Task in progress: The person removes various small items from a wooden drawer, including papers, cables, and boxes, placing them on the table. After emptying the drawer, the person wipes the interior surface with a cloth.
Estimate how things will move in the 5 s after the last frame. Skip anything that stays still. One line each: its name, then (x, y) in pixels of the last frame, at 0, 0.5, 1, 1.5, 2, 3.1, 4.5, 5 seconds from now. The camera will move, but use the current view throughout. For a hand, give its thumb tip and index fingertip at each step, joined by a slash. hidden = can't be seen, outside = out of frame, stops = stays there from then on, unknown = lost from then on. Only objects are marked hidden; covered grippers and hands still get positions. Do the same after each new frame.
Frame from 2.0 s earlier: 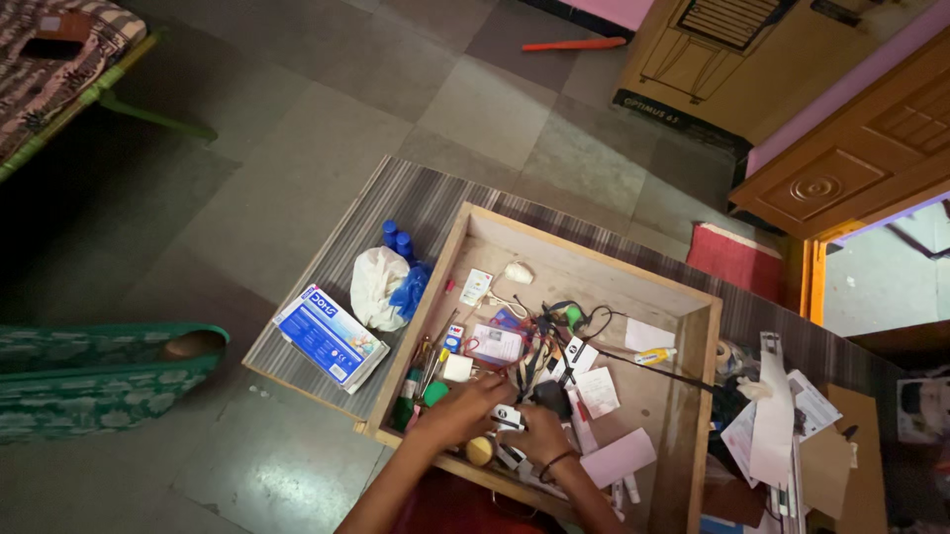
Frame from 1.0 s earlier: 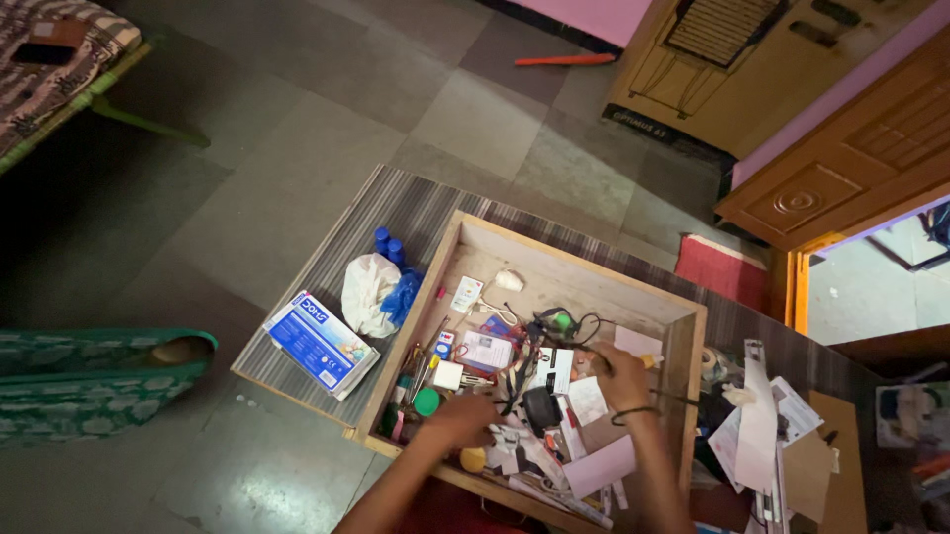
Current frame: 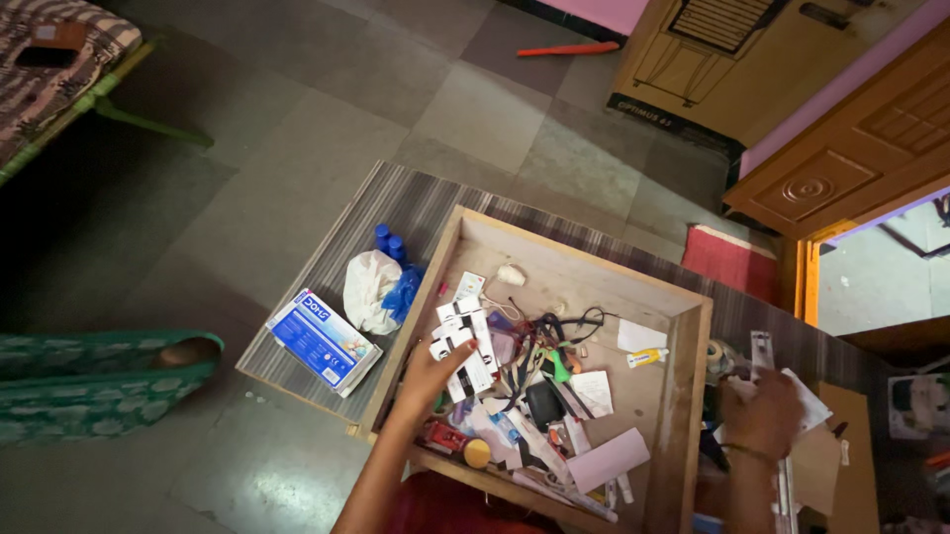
stack of black-and-white cards: (465, 347) (477, 372) (501, 380) (522, 378) (526, 377) (465, 389) (766, 444) hidden
thick black cord: (738, 383) (761, 424) (761, 424) (761, 424) (761, 424) (761, 424) (761, 424) hidden
white paper pad: hidden hidden hidden hidden hidden hidden (567, 379) (755, 429)
left hand: (470, 347)/(472, 339) (463, 355)/(479, 351) (480, 359)/(510, 360) (504, 364)/(512, 357) (511, 366)/(535, 362) (448, 351)/(448, 346) (548, 352)/(553, 346) (613, 393)/(616, 364)
right hand: (728, 383)/(756, 375) (582, 406)/(589, 395) (493, 404)/(511, 388) (518, 394)/(532, 364) (518, 389)/(541, 339) (488, 391)/(494, 365) (625, 403)/(634, 371) (745, 429)/(770, 421)

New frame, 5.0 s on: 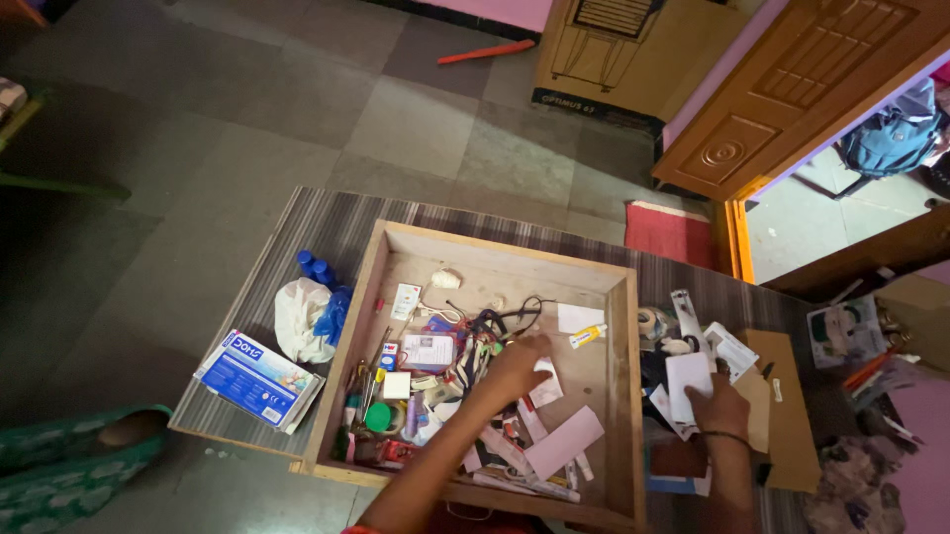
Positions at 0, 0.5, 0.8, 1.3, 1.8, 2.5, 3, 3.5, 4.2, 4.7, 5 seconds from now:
pinkish paper receipt: (545, 383) (564, 374) (635, 357) (682, 377) stops
bunch of pink paper and tubes: (564, 442) (564, 442) (564, 442) (549, 457) (547, 450) (530, 448) (521, 461) (521, 473) (518, 474) (548, 414) (531, 394)
left hand: (552, 376)/(552, 348) (558, 377)/(562, 359) (559, 366)/(562, 337) (494, 481)/(538, 418) (503, 458)/(536, 422) (476, 467)/(505, 423) (480, 482)/(510, 430) (493, 456)/(509, 441) (477, 496)/(493, 470) (508, 431)/(508, 398) (521, 386)/(515, 381)
right hand: (682, 386)/(703, 374) (610, 379)/(623, 353) (634, 358)/(649, 347) (568, 469)/(545, 423) (564, 470)/(556, 442) (535, 479)/(542, 449) (526, 493)/(531, 446) (516, 498)/(517, 462) (514, 496)/(510, 468) (558, 397)/(550, 394) (564, 367)/(538, 360)

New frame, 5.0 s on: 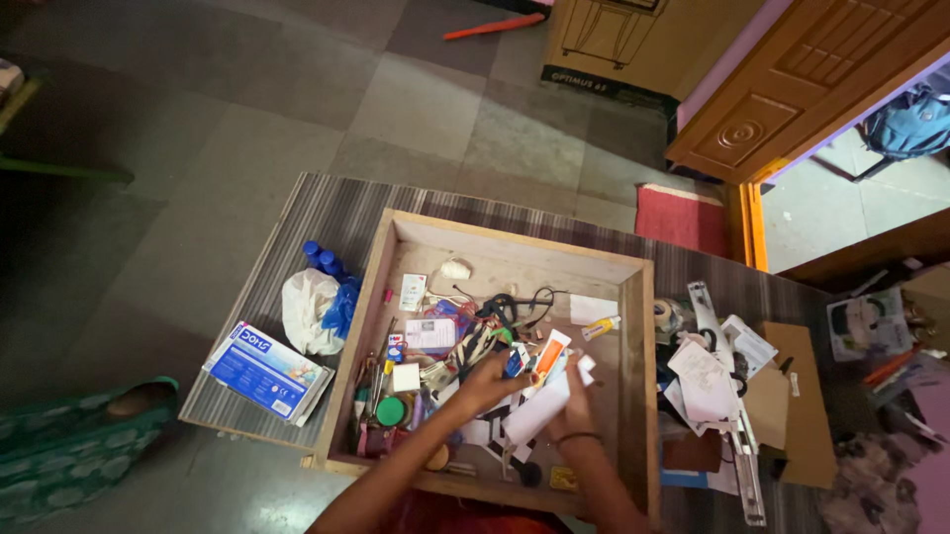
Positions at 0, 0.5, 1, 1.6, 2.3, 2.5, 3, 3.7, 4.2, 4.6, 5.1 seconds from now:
bunch of pink paper and tubes: (543, 389) (581, 350) (742, 349) (740, 345) (730, 353) (724, 356) (720, 358) (706, 356) stops
blue and yellow packet: (444, 310) (444, 310) (444, 310) (444, 310) (444, 310) (444, 310) (444, 310) (451, 318) (455, 324) (452, 317) (457, 330)
tangle of cables and chargers: (484, 338) (484, 338) (484, 338) (484, 338) (484, 338) (484, 338) (484, 338) (484, 338) (477, 354) (482, 358) (451, 348)
left hand: (533, 381)/(526, 375) (572, 356)/(549, 340) (754, 356)/(738, 341) (755, 338)/(735, 313) (731, 369)/(736, 353) (722, 376)/(722, 343) (717, 378)/(706, 336) (464, 315)/(463, 283) (450, 350)/(433, 303) (445, 346)/(438, 310) (442, 352)/(448, 335)
right hand: (577, 360)/(550, 352) (579, 348)/(578, 339) (768, 344)/(764, 366) (747, 343)/(772, 348) (728, 362)/(749, 334) (748, 363)/(756, 339) (725, 359)/(729, 338) (550, 324)/(547, 305) (481, 338)/(484, 326) (501, 348)/(504, 331) (483, 332)/(471, 320)

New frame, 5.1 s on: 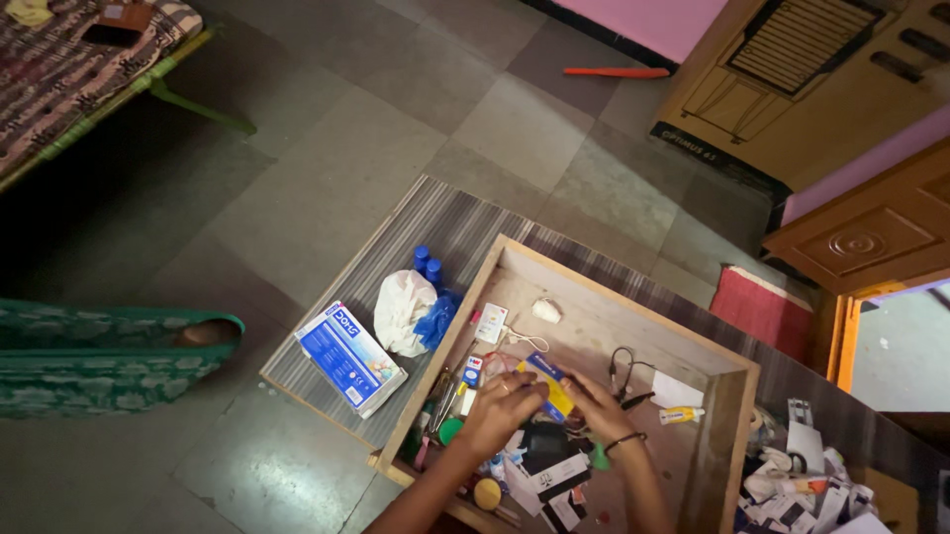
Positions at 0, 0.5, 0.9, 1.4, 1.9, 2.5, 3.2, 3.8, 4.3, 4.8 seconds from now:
blue and yellow packet: (548, 386) (575, 359) (384, 359) (364, 367) stops
small clear labelled case: (518, 389) (500, 400) (486, 409) (468, 420) (387, 321) (373, 299) (366, 288) stops
small white printed card: (490, 323) (490, 323) (490, 323) (490, 323) (490, 323) (490, 323) (489, 324) (456, 280) (409, 231) (418, 255)
left hand: (531, 405)/(543, 390) (489, 425)/(500, 411) (490, 451)/(505, 426) (442, 432)/(448, 413) (382, 354)/(386, 332) (366, 309)/(378, 301) (379, 306)/(381, 302) (383, 282)/(388, 280) (399, 225)/(404, 220) (415, 233)/(417, 227)
right hand: (564, 390)/(553, 372) (584, 352)/(594, 338) (396, 352)/(395, 338) (425, 344)/(422, 328) (536, 433)/(534, 428) (528, 408)/(528, 398) (482, 330)/(490, 306) (456, 278)/(450, 273) (543, 292)/(541, 288) (541, 311)/(544, 292)

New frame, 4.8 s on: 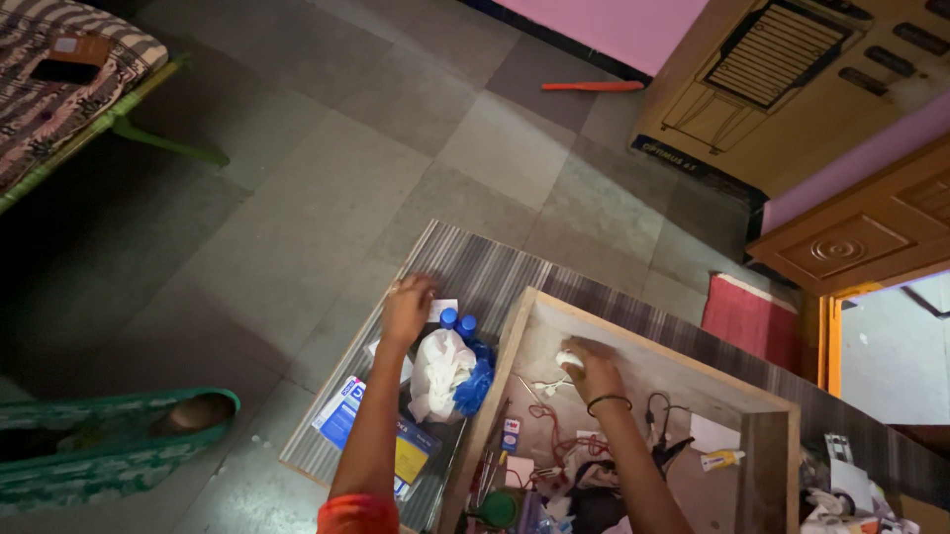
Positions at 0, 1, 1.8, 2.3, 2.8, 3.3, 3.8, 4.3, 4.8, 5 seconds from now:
small white lump: (570, 360) (422, 366) (407, 381) (403, 396) (398, 415) (398, 415) hidden hidden hidden hidden
tangle of cables and chargers: (601, 467) (601, 467) (608, 507) (621, 489) (674, 457) (591, 414) (415, 382) (404, 399) (392, 410) (391, 401)
left hand: (432, 293)/(433, 286) (427, 361)/(424, 362) (427, 379)/(410, 365) (409, 388)/(397, 367) (606, 533)/(574, 448) (585, 472)/(569, 424) (412, 419)/(403, 409) (405, 438)/(379, 408) (396, 435)/(368, 414) (429, 431)/(414, 406)
right hand: (567, 368)/(568, 347) (551, 421)/(549, 402) outside/(570, 471) (623, 518)/(620, 464) (684, 460)/(690, 405) (587, 436)/(596, 384) (413, 427)/(429, 375) (426, 425)/(429, 385) (681, 427)/(670, 406) (713, 464)/(713, 431)

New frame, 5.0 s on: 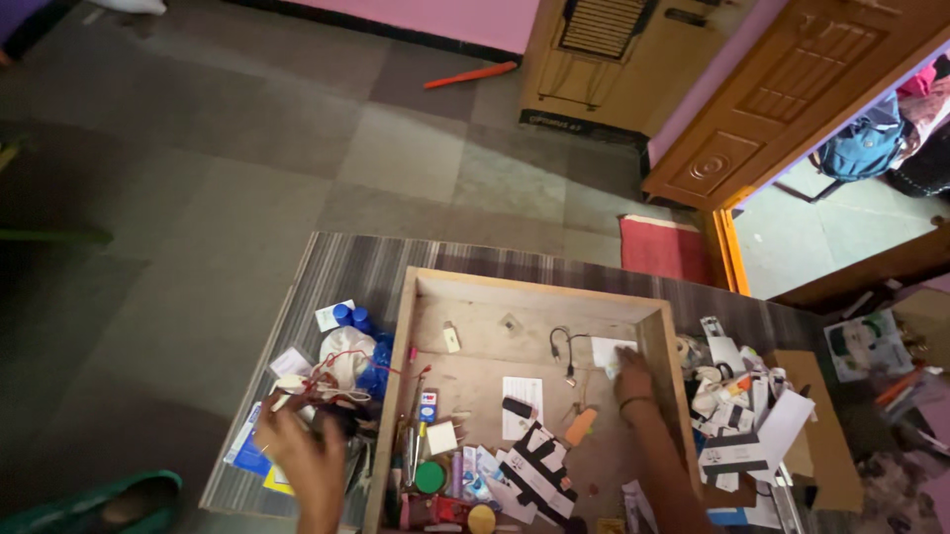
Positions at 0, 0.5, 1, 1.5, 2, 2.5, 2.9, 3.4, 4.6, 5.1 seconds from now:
white paper slip: (610, 353) (590, 387) (589, 398) (611, 407) (591, 425) (606, 414) (534, 402) (367, 357) (353, 380) (353, 380)
small yellow tube: (617, 379) (597, 408) (598, 423) hidden hidden hidden hidden hidden hidden hidden
short black USB cable: (563, 349) (567, 353) (567, 373) (572, 395) hidden hidden hidden hidden hidden hidden
flat orange piece: (579, 426) (579, 426) (579, 426) (579, 426) (564, 412) (549, 400) (504, 383) (336, 342) (372, 342) (372, 342)
left hand: (328, 411)/(305, 392) (568, 350)/(585, 335) (556, 367)/(563, 357) (570, 395)/(561, 396) (566, 425)/(560, 419) (547, 393)/(548, 404) (522, 379)/(523, 378) (381, 339)/(352, 342) (423, 373)/(412, 345) (479, 475)/(493, 444)
right hand: (622, 364)/(614, 336) (607, 386)/(604, 359) (588, 406)/(601, 388) (619, 401)/(627, 386) (587, 432)/(598, 402) (603, 408)/(599, 400) (532, 401)/(532, 380) (461, 386)/(453, 343) (565, 441)/(549, 413) (524, 517)/(545, 437)

